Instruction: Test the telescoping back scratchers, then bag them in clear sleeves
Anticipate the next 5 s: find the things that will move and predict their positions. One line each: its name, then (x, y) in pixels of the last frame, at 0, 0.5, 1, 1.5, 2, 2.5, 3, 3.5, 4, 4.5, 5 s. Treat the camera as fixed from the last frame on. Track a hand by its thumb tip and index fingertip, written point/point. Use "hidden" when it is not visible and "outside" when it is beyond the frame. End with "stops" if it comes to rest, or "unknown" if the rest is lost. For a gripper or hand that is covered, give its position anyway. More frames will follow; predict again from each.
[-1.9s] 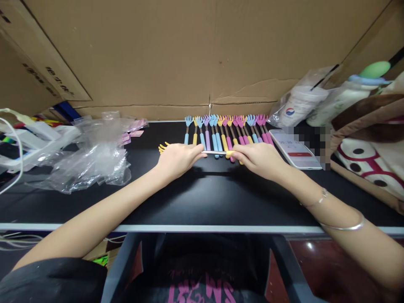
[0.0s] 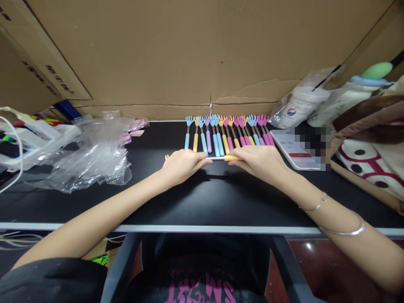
left hand: (210, 160)/(199, 167) (211, 160)/(201, 165) (212, 157)/(201, 156) (213, 158)/(202, 156) (212, 161)/(203, 164) (213, 162)/(207, 168) (214, 158)/(203, 159) (211, 159)/(208, 159) (215, 166)/(209, 165) (218, 168)/(212, 172) (205, 165)/(201, 164)
right hand: (228, 161)/(232, 157) (228, 158)/(231, 153) (227, 159)/(229, 155) (227, 162)/(230, 165) (227, 162)/(233, 157) (229, 159)/(235, 155) (227, 159)/(234, 155) (223, 166)/(229, 178) (224, 166)/(234, 168) (226, 166)/(236, 162) (232, 159)/(237, 156)

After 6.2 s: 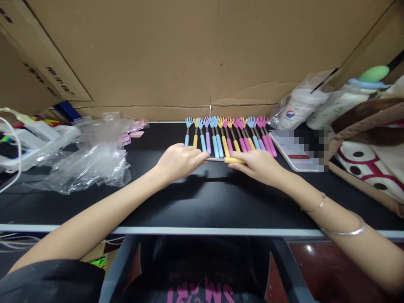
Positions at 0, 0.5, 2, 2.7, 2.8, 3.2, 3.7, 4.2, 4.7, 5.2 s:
yellow telescoping back scratcher: (212, 159) (213, 164) (213, 163) (210, 155) (210, 156) (209, 158) (210, 160) (210, 160) (210, 163) (212, 169)
left hand: (206, 159)/(201, 158) (211, 167)/(207, 173) (214, 164)/(199, 166) (204, 157)/(192, 160) (205, 157)/(192, 159) (206, 158)/(193, 159) (209, 160)/(196, 161) (208, 162)/(196, 164) (207, 167)/(199, 168) (201, 173)/(204, 169)
right hand: (227, 164)/(233, 164) (230, 163)/(238, 161) (228, 165)/(234, 162) (231, 158)/(230, 156) (230, 159)/(230, 157) (229, 161)/(227, 165) (227, 162)/(228, 166) (228, 164)/(230, 160) (228, 166)/(231, 164) (235, 174)/(238, 172)

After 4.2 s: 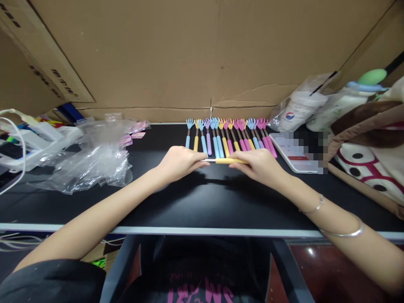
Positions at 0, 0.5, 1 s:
yellow telescoping back scratcher: (211, 161) (211, 164) (213, 170)
left hand: (208, 163)/(197, 165) (207, 168)/(200, 169) (201, 173)/(205, 170)
right hand: (229, 164)/(230, 161) (229, 167)/(232, 165) (236, 174)/(238, 173)

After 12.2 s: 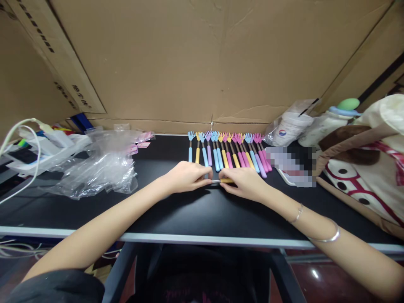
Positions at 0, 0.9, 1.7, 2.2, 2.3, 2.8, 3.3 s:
yellow telescoping back scratcher: (217, 181) (219, 185) (220, 188) stops
left hand: (210, 181)/(208, 179) (211, 188)/(208, 185) (213, 191)/(211, 186) stops
right hand: (222, 183)/(222, 181) (223, 188)/(224, 187) (222, 192)/(225, 189) stops

